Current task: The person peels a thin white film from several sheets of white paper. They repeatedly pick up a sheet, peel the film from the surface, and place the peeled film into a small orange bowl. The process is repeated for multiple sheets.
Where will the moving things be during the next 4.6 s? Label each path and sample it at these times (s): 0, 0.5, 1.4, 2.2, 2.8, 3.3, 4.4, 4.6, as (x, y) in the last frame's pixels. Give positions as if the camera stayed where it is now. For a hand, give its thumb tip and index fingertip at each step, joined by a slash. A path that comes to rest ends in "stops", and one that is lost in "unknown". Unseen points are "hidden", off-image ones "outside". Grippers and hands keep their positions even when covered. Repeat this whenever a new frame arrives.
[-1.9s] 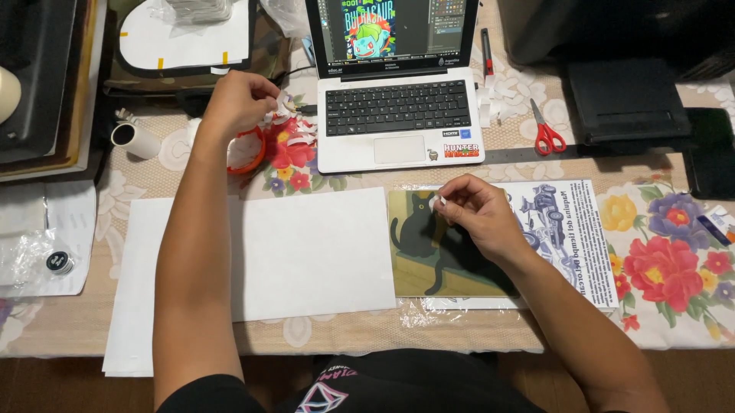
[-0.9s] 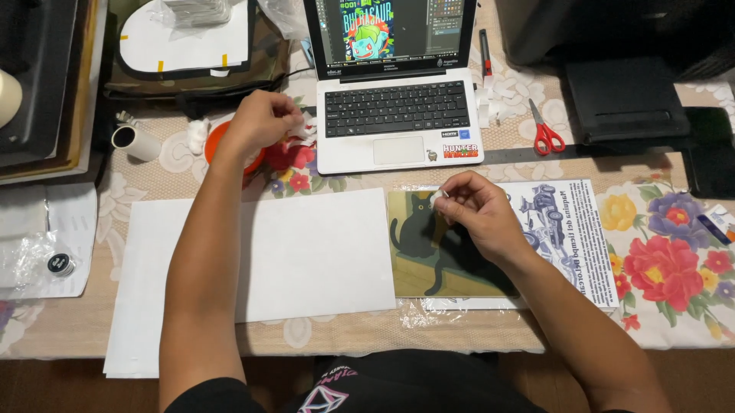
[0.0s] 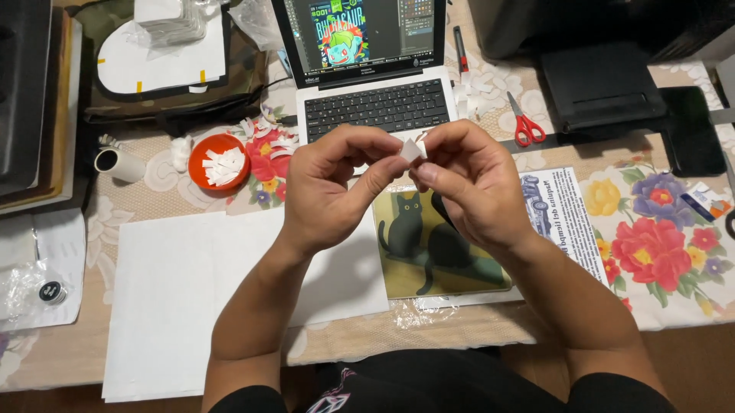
small translucent tape strip: (421, 149) (423, 165) (422, 182) (423, 179) (428, 181) (437, 184) stops
white backing strip: (409, 150) (411, 165) (416, 185) hidden hidden hidden hidden hidden
left hand: (398, 163)/(395, 145) (411, 171)/(411, 161) (408, 191)/(415, 187) (405, 181)/(412, 184) (410, 186)/(416, 190) (412, 188)/(416, 187) (414, 192)/(417, 193) (415, 191)/(418, 194)
right hand: (422, 170)/(426, 147) (416, 179)/(421, 165) (427, 196)/(424, 187) (424, 192)/(425, 184) (420, 193)/(435, 186) (427, 188)/(449, 171) (430, 193)/(457, 168) (431, 192)/(458, 167)

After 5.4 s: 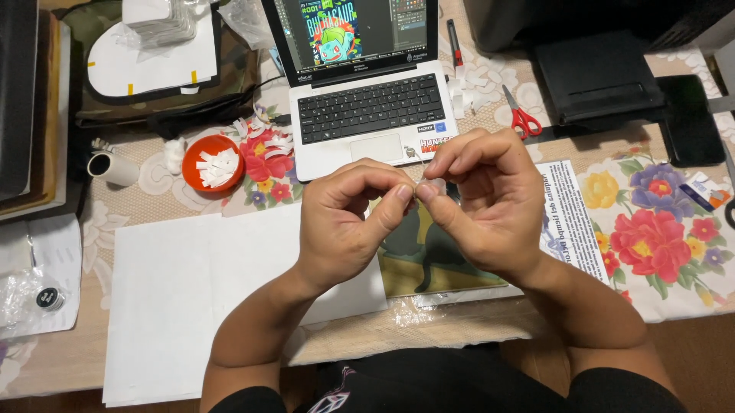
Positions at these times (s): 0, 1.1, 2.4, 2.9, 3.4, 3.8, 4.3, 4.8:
small translucent tape strip: (432, 185) (432, 169) (435, 175) (451, 173) (434, 194) (426, 186) (429, 178) (438, 194)
white backing strip: hidden (423, 176) (428, 194) (429, 196) (429, 199) hidden hidden hidden
left hand: (408, 191)/(412, 192) (413, 196)/(413, 188) (410, 195)/(410, 198) (413, 197)/(413, 198) (418, 206)/(416, 205) (430, 198)/(435, 203) (415, 190)/(426, 203) (430, 205)/(440, 207)
right hand: (422, 191)/(461, 171) (423, 190)/(455, 134) (434, 247)/(452, 129) (423, 183)/(456, 145) (451, 167)/(490, 150) (430, 175)/(464, 154) (411, 197)/(406, 171) (453, 170)/(435, 186)

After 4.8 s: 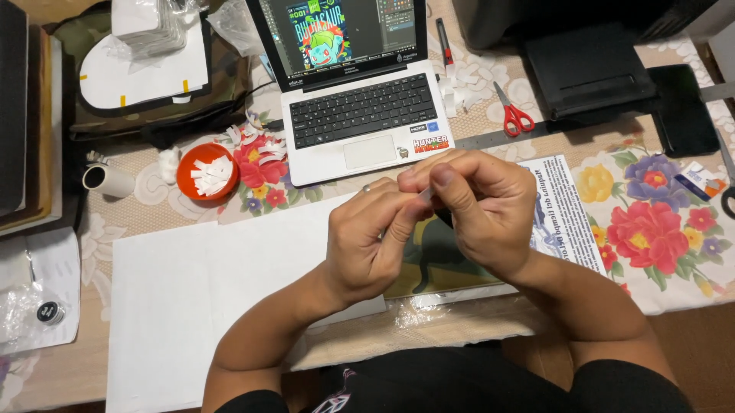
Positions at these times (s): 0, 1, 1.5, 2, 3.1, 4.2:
small translucent tape strip: (426, 195) (435, 198) (435, 207) (437, 212) hidden (429, 188)
left hand: (418, 207)/(429, 208) (415, 210)/(417, 212) (421, 215)/(426, 216) (430, 226)/(434, 226) (450, 238)/(448, 232) (439, 231)/(421, 206)
right hand: (440, 171)/(423, 187) (459, 191)/(421, 165) (461, 164)/(444, 194) (445, 173)/(430, 206) (438, 188)/(459, 241) (440, 178)/(431, 186)

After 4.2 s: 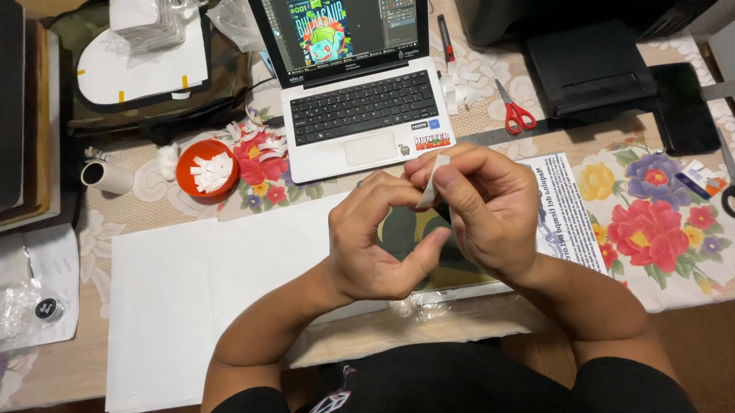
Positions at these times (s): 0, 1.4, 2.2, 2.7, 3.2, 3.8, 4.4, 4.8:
white paper sheet: (294, 260) (294, 260) (294, 260) (294, 260) (294, 260) (293, 269) (266, 223) (279, 177)
small translucent tape strip: (433, 184) (397, 178) hidden hidden hidden hidden hidden hidden
white backing strip: (427, 196) (391, 186) hidden hidden hidden hidden hidden hidden
left hand: (442, 227)/(425, 201) (381, 197)/(377, 199) (184, 166)/(178, 153) (288, 263)/(290, 207) (284, 239)/(279, 206) (298, 264)/(285, 210) (245, 196)/(255, 182) (239, 120)/(227, 75)
right hand: (443, 173)/(434, 181) (410, 171)/(394, 178) (353, 241)/(350, 202) (393, 248)/(394, 215) (385, 243)/(384, 208) (386, 242)/(384, 204) (373, 240)/(360, 186) (392, 196)/(385, 173)

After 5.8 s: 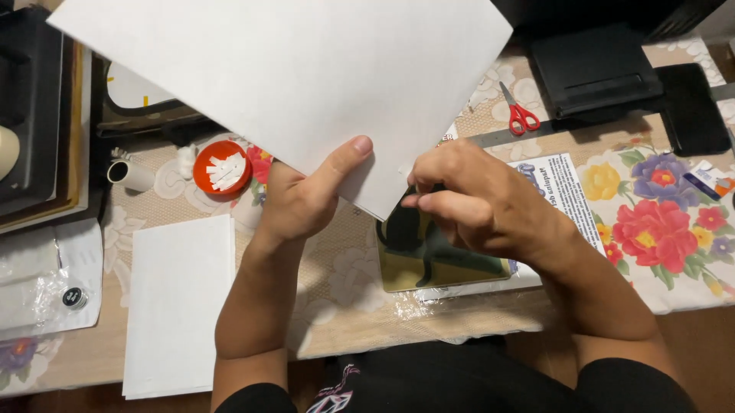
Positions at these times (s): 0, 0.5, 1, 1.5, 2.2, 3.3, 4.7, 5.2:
white paper sheet: (310, 57) (378, 79) (394, 78) (403, 76) (276, 67) (267, 90) (319, 257) (319, 257)
small translucent tape strip: hidden hidden hidden hidden (413, 170) (433, 208) (413, 159) (401, 190)
left hand: (360, 142)/(361, 130) (398, 159)/(380, 184) (398, 169)/(396, 168) (387, 122)/(407, 116) (300, 124)/(304, 100) (252, 155)/(271, 110) (287, 217)/(287, 216) (251, 149)/(264, 153)
right hand: (410, 202)/(419, 197) (432, 193)/(419, 228) (410, 209)/(412, 226) (418, 214)/(434, 222) (429, 163)/(433, 206) (439, 215)/(477, 248) (419, 170)/(439, 134) (408, 188)/(423, 158)

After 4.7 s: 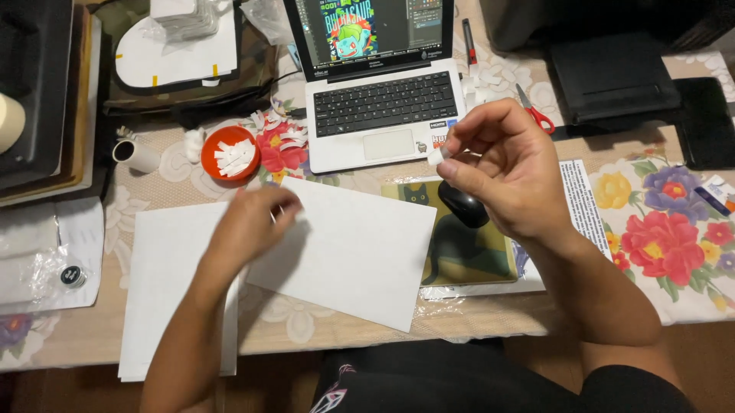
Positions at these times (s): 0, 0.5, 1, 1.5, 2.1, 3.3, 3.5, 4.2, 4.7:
small translucent tape strip: (436, 157) (421, 187) (410, 192) (419, 194) (420, 182) stops
white backing strip: hidden hidden (330, 118) (414, 178) (417, 181) (422, 184) stops
left hand: (296, 208)/(296, 207) (261, 138)/(274, 142) (321, 124)/(329, 118) (402, 178)/(415, 172) (412, 183)/(383, 150) (412, 184)/(371, 163) (415, 187)/(373, 167) (416, 187)/(373, 170) (417, 187)/(377, 173)
right hand: (442, 169)/(464, 133) (428, 186)/(446, 156) (413, 188)/(417, 179) (419, 197)/(426, 186) (422, 186)/(429, 177) stops

